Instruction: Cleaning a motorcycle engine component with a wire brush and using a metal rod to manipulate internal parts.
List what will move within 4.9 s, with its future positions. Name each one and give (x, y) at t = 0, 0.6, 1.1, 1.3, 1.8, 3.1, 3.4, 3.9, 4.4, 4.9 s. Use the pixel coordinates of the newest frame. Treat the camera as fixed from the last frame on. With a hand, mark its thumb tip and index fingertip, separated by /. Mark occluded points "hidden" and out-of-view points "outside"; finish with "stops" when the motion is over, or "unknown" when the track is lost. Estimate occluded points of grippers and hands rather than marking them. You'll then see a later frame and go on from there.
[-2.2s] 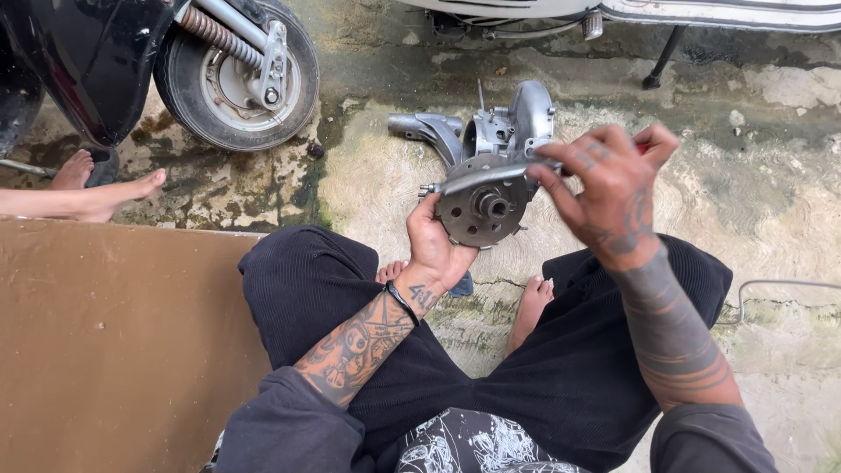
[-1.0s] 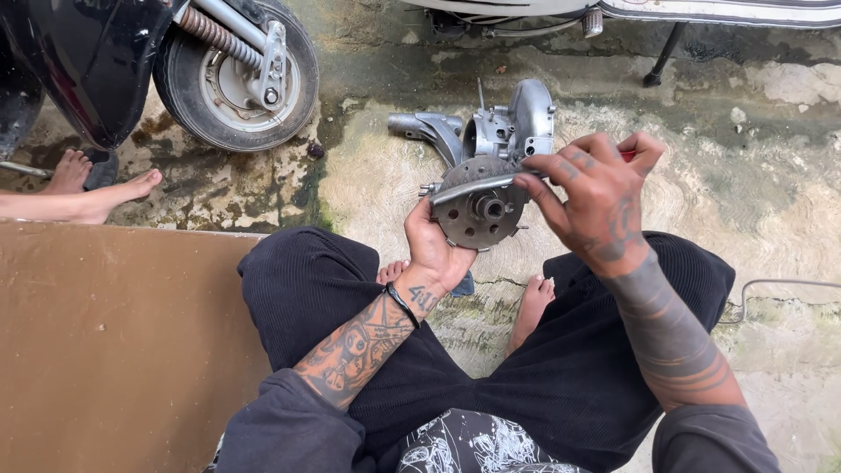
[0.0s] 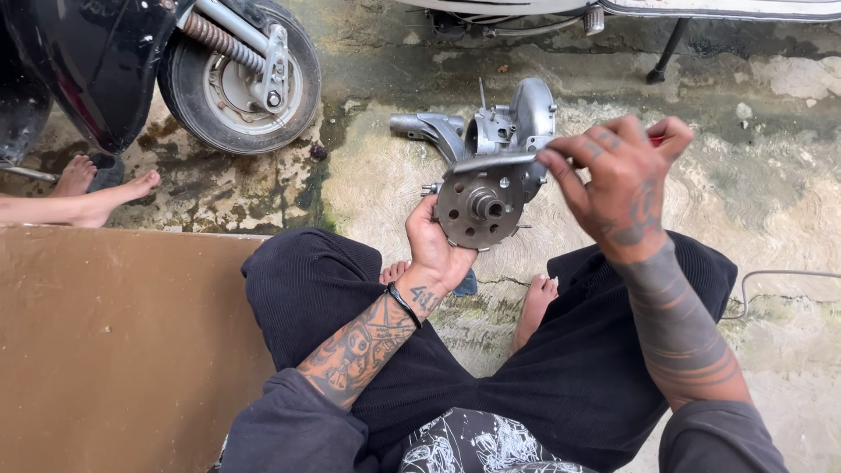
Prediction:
metal rod tool with red handle: (528, 158) (529, 160) (519, 170) (514, 176) (511, 178) (519, 174) (515, 179) (529, 166) (527, 168) (516, 182)
right hand: (533, 146)/(551, 147) (537, 145)/(553, 156) (523, 159)/(538, 161) (519, 166)/(536, 167) (515, 170)/(530, 170) (520, 166)/(540, 166) (517, 171)/(536, 170) (533, 156)/(554, 160) (530, 159)/(553, 159) (519, 173)/(538, 174)

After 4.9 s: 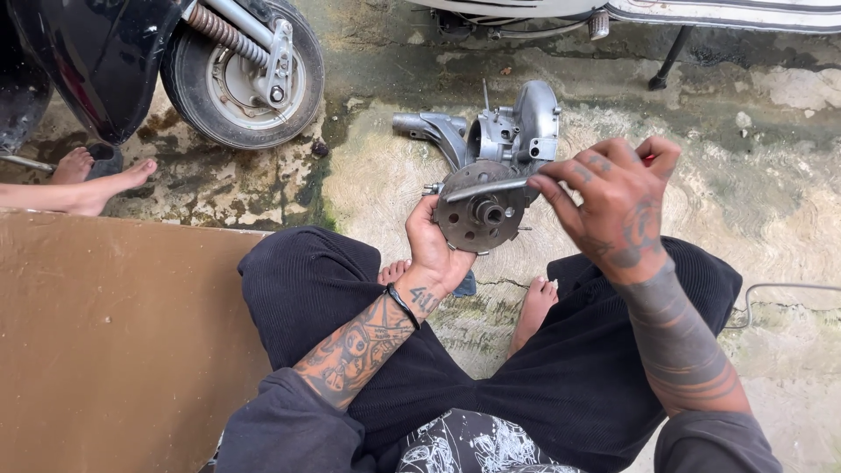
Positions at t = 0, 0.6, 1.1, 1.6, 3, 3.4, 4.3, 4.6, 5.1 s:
metal rod tool with red handle: (522, 181) (530, 173) (523, 181) (537, 166) (540, 166) (523, 182) (518, 186) (525, 182) (529, 181)
right hand: (526, 172)/(545, 174) (533, 166)/(554, 164) (527, 175)/(549, 170) (543, 155)/(562, 159) (548, 151)/(566, 161) (527, 172)/(548, 173) (527, 173)/(545, 172) (526, 177)/(546, 173) (531, 173)/(552, 172)

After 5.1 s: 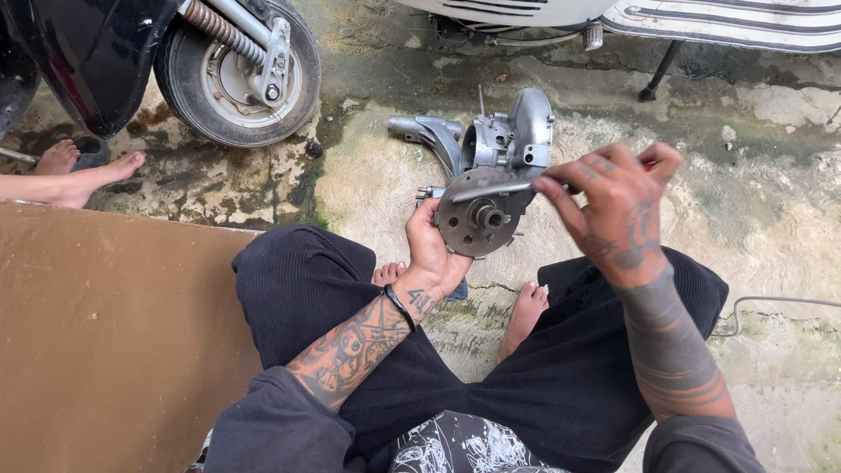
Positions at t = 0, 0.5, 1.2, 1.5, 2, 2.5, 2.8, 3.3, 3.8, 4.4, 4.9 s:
metal rod tool with red handle: (526, 185) (539, 170) (528, 178) (534, 175) (519, 181) (522, 180) (516, 185) (519, 178) (517, 184) (516, 184) (524, 179)
right hand: (528, 178)/(547, 176) (547, 159)/(562, 168) (537, 166)/(552, 172) (539, 164)/(560, 173) (529, 171)/(545, 179) (530, 170)/(547, 178) (523, 175)/(541, 183) (528, 169)/(544, 177) (523, 174)/(540, 180) (525, 174)/(541, 182) (531, 171)/(550, 171)

